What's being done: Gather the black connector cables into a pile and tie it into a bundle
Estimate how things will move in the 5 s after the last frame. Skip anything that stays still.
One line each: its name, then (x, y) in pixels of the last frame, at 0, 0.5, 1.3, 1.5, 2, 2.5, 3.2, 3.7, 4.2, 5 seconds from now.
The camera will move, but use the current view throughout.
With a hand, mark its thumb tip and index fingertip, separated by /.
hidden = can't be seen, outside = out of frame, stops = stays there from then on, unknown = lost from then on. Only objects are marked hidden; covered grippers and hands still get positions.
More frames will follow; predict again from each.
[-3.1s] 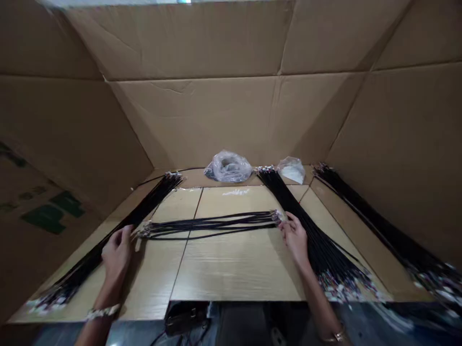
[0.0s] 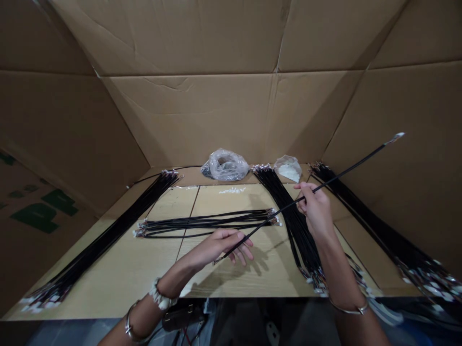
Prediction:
black cable with white connectors: (295, 203) (294, 205) (232, 218) (207, 226) (207, 226) (206, 228) (204, 229) (204, 229) hidden hidden
left hand: (247, 232)/(252, 248) (239, 237)/(236, 251) (147, 237)/(143, 234) (123, 235)/(123, 233) (137, 231)/(136, 231) (133, 232)/(132, 234) (128, 232)/(131, 233) (129, 235)/(133, 232) (127, 233)/(130, 230) (129, 234)/(128, 232)
right hand: (300, 181)/(297, 189) (303, 183)/(302, 189) (305, 201)/(304, 207) (288, 211)/(292, 216) (277, 215)/(282, 216) (275, 215)/(283, 217) (275, 219)/(276, 214) (272, 221)/(274, 211) (274, 219)/(276, 211) (294, 212)/(295, 209)

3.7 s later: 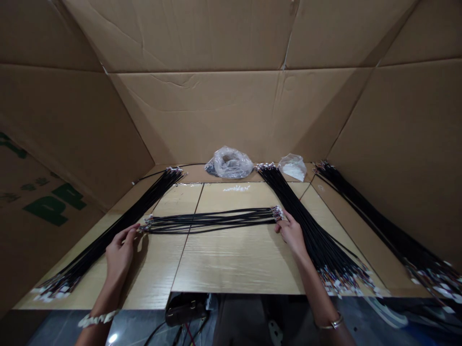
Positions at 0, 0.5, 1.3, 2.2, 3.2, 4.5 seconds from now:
black cable with white connectors: hidden hidden hidden (315, 213) (251, 216) (306, 214)
left hand: (136, 229)/(140, 227) (134, 228)/(136, 225) (136, 229)/(134, 226) (138, 227)/(134, 229) (170, 198)/(185, 194) (248, 250)/(239, 268)
right hand: (277, 219)/(278, 209) (279, 217)/(281, 209) (299, 211)/(300, 208) (308, 207)/(306, 209) (268, 224)/(258, 218) (318, 189)/(306, 205)

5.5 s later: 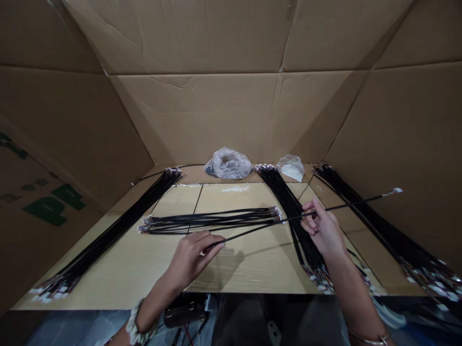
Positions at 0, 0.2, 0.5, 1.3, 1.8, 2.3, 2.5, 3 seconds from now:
black cable with white connectors: (278, 222) (265, 223) (235, 219) (212, 220) (211, 219) hidden hidden hidden
black cable with white connectors: hidden hidden hidden hidden hidden hidden (303, 211) (322, 196)
left hand: (222, 245)/(226, 244) (207, 242)/(213, 241) (160, 230)/(155, 229) (141, 220)/(139, 223) (142, 220)/(139, 223) (139, 219)/(140, 224) (135, 218)/(142, 224) (120, 219)/(123, 223)
right hand: (311, 198)/(303, 209) (313, 199)/(308, 209) (309, 203)/(307, 211) (278, 212)/(280, 213) (276, 209)/(281, 210) (306, 206)/(303, 204) (300, 210)/(299, 211) (316, 192)/(313, 193)

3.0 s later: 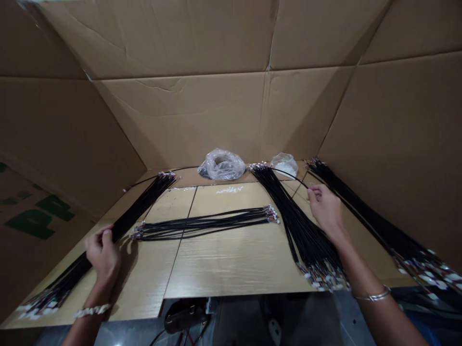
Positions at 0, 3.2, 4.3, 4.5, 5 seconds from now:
black cable with white connectors: (313, 193) (259, 178) (235, 226) (235, 226) (224, 218)
left hand: (109, 229)/(114, 233) (258, 192)/(265, 197) (188, 241)/(186, 246) (180, 233)/(189, 239) (155, 230)/(156, 227)
right hand: (307, 189)/(305, 190) (354, 155)/(318, 148) (318, 206)/(320, 208) (319, 206)/(320, 206) (307, 204)/(309, 203)

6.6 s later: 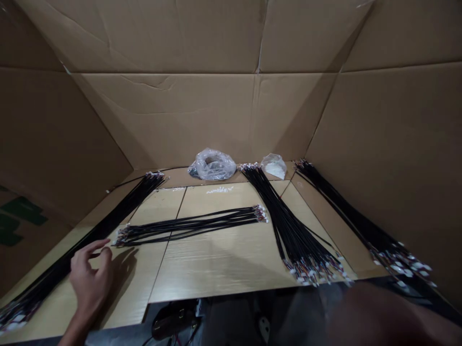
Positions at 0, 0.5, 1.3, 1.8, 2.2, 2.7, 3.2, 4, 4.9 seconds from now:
black cable with white connectors: hidden hidden (283, 206) (300, 162) (284, 149) (193, 223) (184, 229) (222, 224) (199, 216)
left hand: (108, 249)/(108, 246) (119, 251)/(120, 248) (113, 249)/(116, 249) (142, 230)/(145, 228) (195, 190)/(199, 187) (247, 209)/(248, 200) (257, 218)/(258, 219) (181, 236)/(181, 240) (123, 227)/(120, 228)

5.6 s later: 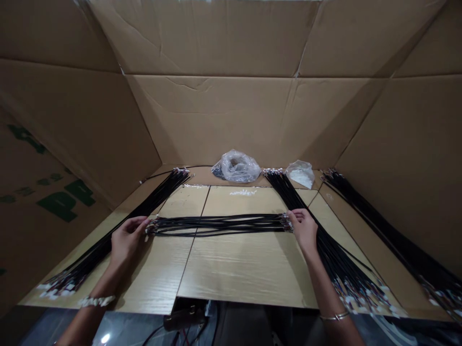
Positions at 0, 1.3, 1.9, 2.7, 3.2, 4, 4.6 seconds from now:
black cable with white connectors: hidden (308, 221) (343, 193) (286, 234) (236, 211) (234, 234) (255, 224)
left hand: (151, 220)/(148, 221) (137, 217)/(140, 221) (123, 220)/(123, 222) (199, 200)/(198, 201) (256, 208)/(258, 193) (240, 238)/(249, 232) (195, 218)/(209, 233)
right hand: (287, 208)/(291, 214) (303, 217)/(302, 219) (337, 187)/(331, 185) (304, 245)/(281, 230) (229, 238)/(218, 241) (329, 222)/(315, 229) (356, 221)/(352, 232)

